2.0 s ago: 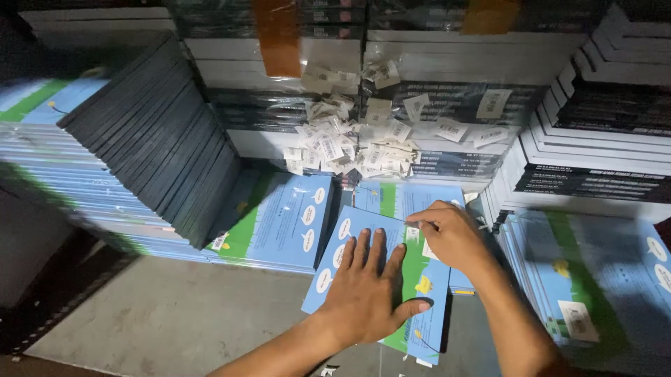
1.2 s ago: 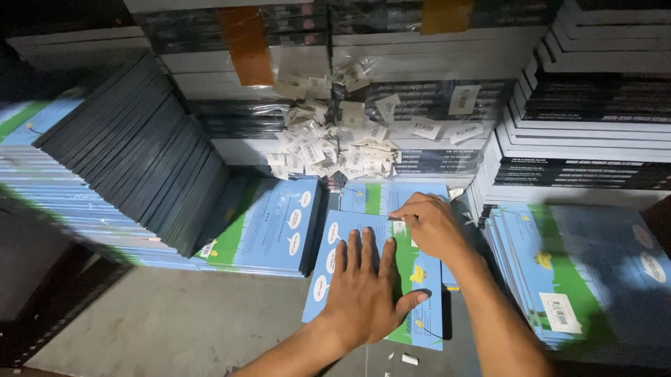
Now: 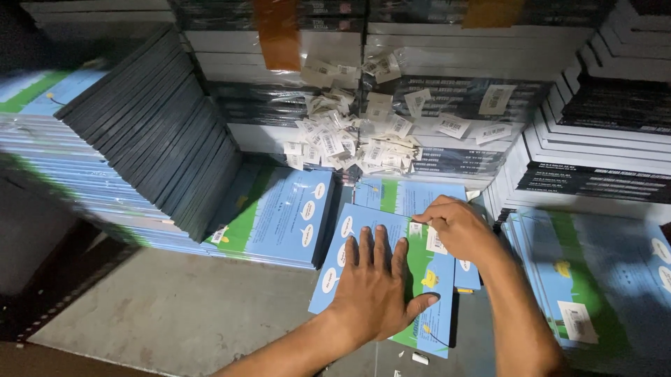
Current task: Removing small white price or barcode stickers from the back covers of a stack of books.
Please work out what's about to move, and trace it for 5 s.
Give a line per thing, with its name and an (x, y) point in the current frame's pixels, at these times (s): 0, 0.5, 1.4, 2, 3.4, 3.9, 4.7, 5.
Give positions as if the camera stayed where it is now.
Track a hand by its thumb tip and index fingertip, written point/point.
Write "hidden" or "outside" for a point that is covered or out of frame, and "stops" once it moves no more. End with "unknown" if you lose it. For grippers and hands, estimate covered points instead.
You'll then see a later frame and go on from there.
right hand: (436, 217)/(414, 222) (427, 216)/(408, 218) (427, 216)/(410, 217) (428, 215)/(407, 221) (414, 228)/(409, 226) (411, 221)/(410, 224) (416, 229)/(414, 232) (417, 230)/(416, 233)

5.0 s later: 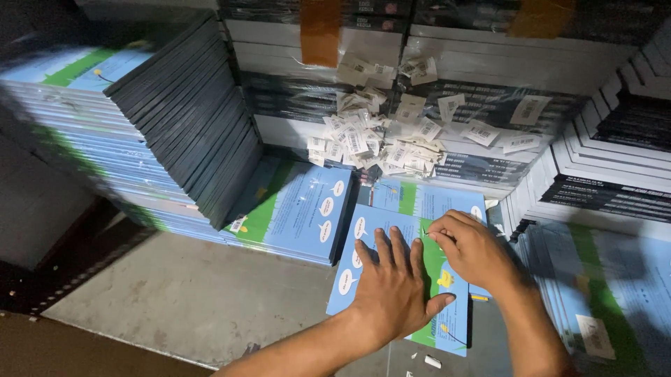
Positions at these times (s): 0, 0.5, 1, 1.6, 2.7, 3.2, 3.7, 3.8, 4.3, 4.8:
blue book with green stripe: (401, 276) (401, 276) (401, 275) (410, 280) (410, 266) (435, 295) (445, 280) (447, 272) (449, 262) (444, 257)
thin metal blade: (433, 234) hidden hidden (436, 225) (463, 228) (463, 230) (463, 232) (464, 233) (415, 213) (411, 209)
left hand: (453, 296)/(417, 239) (454, 298)/(421, 239) (454, 298)/(421, 240) (426, 246)/(413, 242) (415, 277)/(405, 228) (405, 272)/(392, 278) (423, 276)/(396, 232) (428, 270)/(388, 232) (411, 263)/(379, 236) (400, 242)/(367, 209)
right hand: (435, 234)/(433, 237) (435, 222)/(435, 223) (436, 220)/(434, 219) (424, 227)/(425, 229) (451, 234)/(458, 210) (450, 242)/(469, 222) (462, 228)/(448, 221) (458, 233)/(446, 226) (417, 216)/(408, 216) (407, 208)/(396, 211)

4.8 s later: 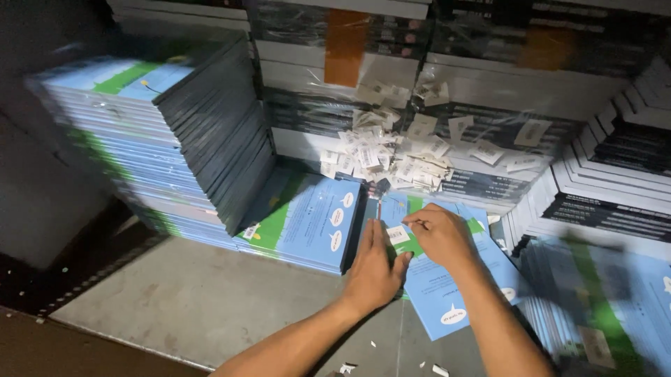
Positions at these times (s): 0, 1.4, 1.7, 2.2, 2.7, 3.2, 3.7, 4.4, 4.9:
blue book with green stripe: (451, 268) (301, 218) stops
thin metal blade: (416, 222) hidden (431, 241) (427, 244) (423, 248) (418, 252) stops
left hand: (407, 254)/(375, 222) (362, 226)/(365, 201) (409, 298)/(398, 252) (427, 292)/(391, 225) (426, 293)/(392, 226) (426, 294)/(391, 226) stops
right hand: (413, 221)/(402, 224) (413, 240)/(418, 227) (439, 234)/(426, 238) (418, 243)/(409, 244) (416, 248)/(409, 252) (413, 253)/(411, 254) (409, 253)/(413, 258) (412, 255)/(413, 256) (407, 260)/(408, 247)

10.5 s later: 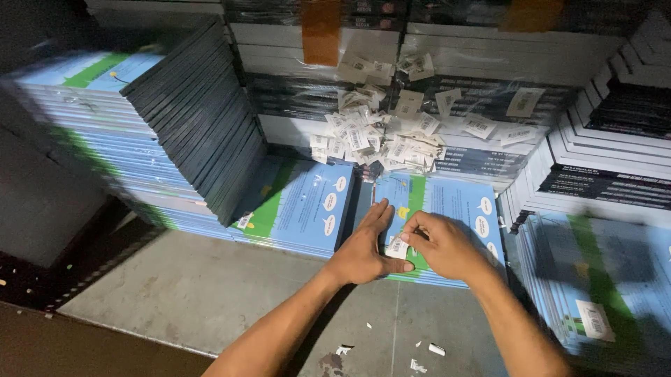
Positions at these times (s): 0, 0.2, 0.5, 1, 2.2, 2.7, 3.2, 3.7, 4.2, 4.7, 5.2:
left hand: (415, 274)/(389, 211) (414, 273)/(390, 209) (417, 274)/(392, 211) (416, 272)/(410, 217) (411, 269)/(414, 231) (404, 264)/(405, 239) (401, 250)/(392, 246) (401, 250)/(396, 245) (397, 255)/(393, 246) stops
right hand: (411, 235)/(407, 236) (407, 251)/(403, 230) (405, 242)/(408, 243) (406, 239)/(403, 230) (407, 246)/(407, 244) (397, 245)/(404, 246) (404, 245)/(402, 243) (402, 246)/(401, 238) (405, 252)/(405, 241) (403, 254)/(406, 242) (403, 248)/(401, 224)

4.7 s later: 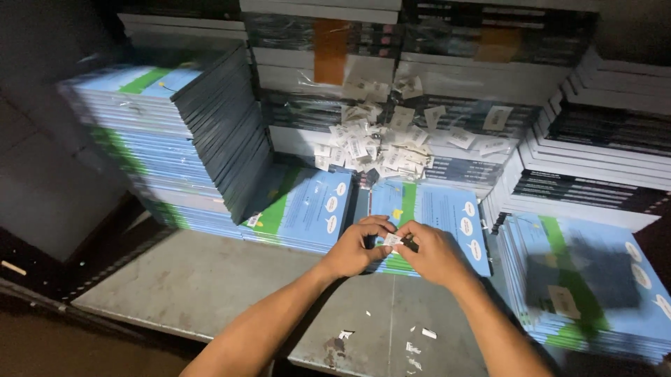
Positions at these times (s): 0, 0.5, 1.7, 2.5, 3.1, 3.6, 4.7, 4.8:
white barcode sticker: (392, 241) (393, 243) (395, 245) (395, 245) (397, 240) (406, 213) hidden hidden
thin metal blade: (410, 243) (412, 241) (413, 241) (415, 239) (419, 236) (429, 215) (464, 199) (470, 198)
left hand: (394, 250)/(390, 242) (394, 253)/(391, 244) (392, 252)/(392, 242) (392, 251)/(391, 242) (392, 251)/(392, 244) (405, 271)/(396, 248) (400, 239)/(392, 223) (393, 232)/(388, 216)
right hand: (399, 251)/(401, 240) (399, 246)/(396, 225) (403, 250)/(400, 245) (406, 247)/(402, 243) (405, 242)/(404, 237) (411, 214)/(412, 213) (445, 201)/(470, 214) (448, 200)/(473, 219)

